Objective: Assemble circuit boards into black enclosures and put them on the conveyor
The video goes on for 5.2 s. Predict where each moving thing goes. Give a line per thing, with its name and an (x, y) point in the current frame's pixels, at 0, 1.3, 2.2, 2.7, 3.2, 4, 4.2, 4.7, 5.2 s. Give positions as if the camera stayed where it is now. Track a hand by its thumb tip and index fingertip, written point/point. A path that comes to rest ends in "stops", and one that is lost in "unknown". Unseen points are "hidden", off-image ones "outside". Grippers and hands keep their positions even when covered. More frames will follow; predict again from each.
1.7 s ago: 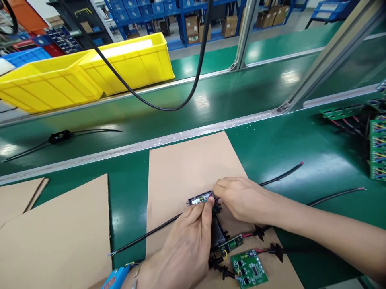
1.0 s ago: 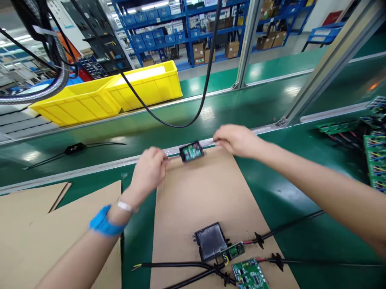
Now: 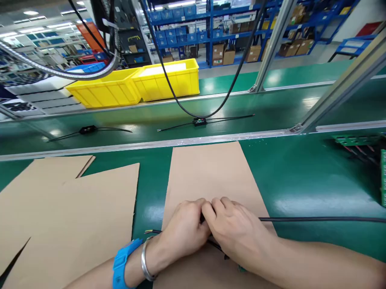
black plastic enclosure: (203, 218) (215, 216) (214, 219) (220, 213) (217, 211) (214, 208) (215, 207) (215, 204) (217, 201)
green circuit board with cables: hidden (214, 219) (213, 223) (220, 215) (218, 213) (215, 209) (216, 208) (216, 207) (217, 203)
left hand: (207, 218)/(209, 222) (193, 222)/(199, 228) (194, 217)/(201, 225) (212, 233)/(224, 225) (207, 232)/(220, 224) (206, 230)/(218, 227) (206, 232)/(219, 226) (213, 237)/(221, 225) (212, 231)/(226, 212)
right hand: (222, 220)/(210, 214) (225, 209)/(221, 220) (207, 207)/(207, 206) (228, 232)/(223, 215) (242, 207)/(234, 205) (233, 216)/(235, 224) (235, 211)/(233, 220) (236, 216)/(235, 224) (236, 213)/(237, 221)

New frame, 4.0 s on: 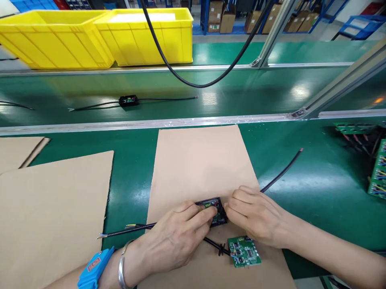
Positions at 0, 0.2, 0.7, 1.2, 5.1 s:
black plastic enclosure: (212, 212) (212, 212) (211, 214) (209, 210) (127, 104)
green circuit board with cables: (212, 210) (212, 211) (211, 212) (207, 206) (127, 103)
left hand: (198, 229)/(211, 223) (198, 230)/(212, 221) (206, 237)/(214, 221) (206, 232)/(222, 209) unknown

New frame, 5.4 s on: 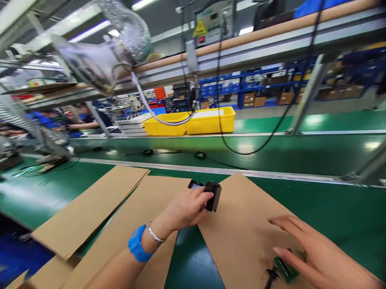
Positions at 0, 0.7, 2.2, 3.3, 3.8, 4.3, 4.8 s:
green circuit board with cables: (286, 267) (286, 267) (286, 267) (286, 267) outside (267, 251) (274, 252)
black plastic enclosure: hidden (244, 231) (263, 231) (252, 230) (264, 260) stops
black plastic enclosure: hidden (224, 198) (244, 214) (252, 210) (258, 229) (254, 227) (254, 227)
black plastic enclosure: (211, 196) (205, 202) (214, 197) (243, 191) (253, 210) stops
black plastic enclosure: (198, 189) (201, 210) (168, 193) stops
black plastic enclosure: (202, 201) (199, 220) (169, 209) stops
left hand: (203, 209)/(209, 197) (212, 214)/(218, 188) (215, 188)/(213, 195) (249, 200)/(250, 198) (257, 220)/(261, 216) (268, 253)/(258, 260) (271, 249)/(258, 251)
right hand: (274, 242)/(264, 214) (243, 219)/(244, 220) (251, 218)/(254, 223) (250, 219)/(250, 217) outside (291, 264)/(280, 255) (302, 250)/(291, 243)

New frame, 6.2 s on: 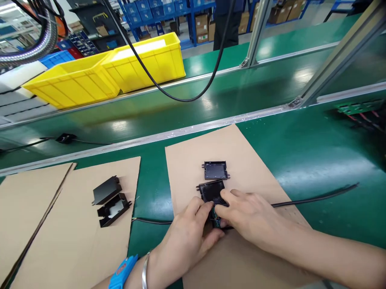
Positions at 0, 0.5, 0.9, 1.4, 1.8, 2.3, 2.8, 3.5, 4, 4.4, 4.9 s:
green circuit board with cables: (217, 218) (218, 218) (219, 218) (222, 223) (233, 216) (230, 213) (229, 212) (230, 213) (230, 202) (239, 210) (208, 177)
black plastic enclosure: (220, 219) (223, 218) (222, 219) (224, 222) (233, 217) (230, 214) (230, 214) (229, 214) (230, 204) (238, 211) (209, 179)
left hand: (215, 232)/(215, 206) (199, 226)/(207, 231) (198, 226)/(206, 228) (207, 224)/(209, 224) (226, 237)/(238, 222) (220, 233)/(233, 222) (219, 233)/(232, 224) (223, 237)/(235, 223) (228, 233)/(239, 214) (219, 231)/(229, 203) (177, 182)/(192, 160)
right hand: (225, 216)/(223, 216) (227, 214)/(227, 220) (222, 215)/(227, 217) (215, 215)/(220, 213) (240, 233)/(231, 207) (254, 218)/(247, 209) (252, 208)/(250, 222) (250, 206)/(243, 212) (249, 217)/(243, 216) (251, 209)/(245, 213) (265, 153)/(254, 153)

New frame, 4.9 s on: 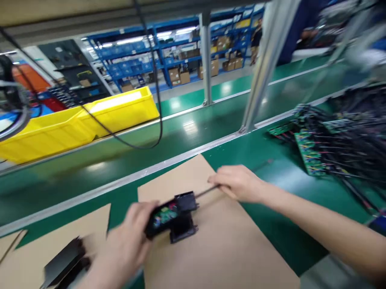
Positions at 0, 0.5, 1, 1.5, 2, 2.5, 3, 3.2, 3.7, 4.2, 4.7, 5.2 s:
green circuit board with cables: (164, 217) (85, 185) stops
black plastic enclosure: (164, 219) (85, 186) stops
black plastic enclosure: (182, 228) (182, 228) (182, 228) (182, 228) (182, 228) (182, 228) (182, 228) (182, 228) (182, 228) (182, 228) (182, 228) (177, 235)
green circuit board with cables: hidden hidden hidden hidden hidden hidden (214, 236) (219, 242) (228, 258) (210, 250) (177, 229) (171, 235)
panel of green circuit boards with cables: hidden (291, 132) (254, 179) (190, 212) (167, 167) (207, 191) (232, 270) (236, 269) outside (232, 272) stops
left hand: (144, 227)/(157, 199) (157, 176)/(155, 165) (254, 221)/(263, 179) (210, 218)/(221, 207) (203, 225)/(199, 165) (187, 243)/(186, 201) (224, 276)/(222, 286) (217, 272)/(215, 286) outside/(220, 284) outside/(198, 265) (180, 247)/(175, 218) (175, 242)/(172, 223)
right hand: (217, 181)/(210, 182) (279, 137)/(289, 133) (288, 200)/(289, 193) (263, 237)/(232, 168) (223, 206)/(211, 170) (288, 212)/(259, 184) (214, 246)/(215, 231) (221, 258)/(216, 233) (241, 279)/(229, 262) (217, 243)/(222, 254) (193, 227)/(202, 231) (182, 232)/(176, 232)

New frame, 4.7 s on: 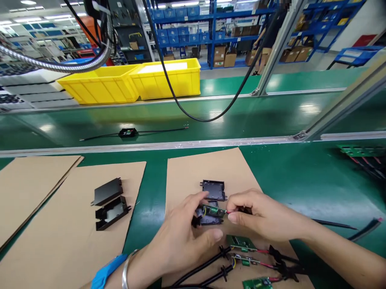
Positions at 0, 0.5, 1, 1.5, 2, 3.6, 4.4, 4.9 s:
black plastic enclosure: (209, 215) (203, 215) (204, 216) (209, 228) (208, 231) (207, 235) (211, 226) (211, 226)
green circuit board with cables: (213, 212) (202, 213) (203, 213) (208, 225) (206, 227) (207, 237) (210, 225) (210, 222)
left hand: (214, 230)/(210, 200) (207, 222)/(204, 203) (193, 224)/(197, 200) (202, 244)/(203, 215) (202, 244)/(202, 219) (183, 229)/(191, 231) (203, 241)/(214, 237) (198, 242)/(211, 238)
right hand: (232, 217)/(242, 226) (215, 216)/(207, 213) (215, 213)/(207, 211) (224, 225)/(220, 229) (213, 229)/(216, 232) unknown

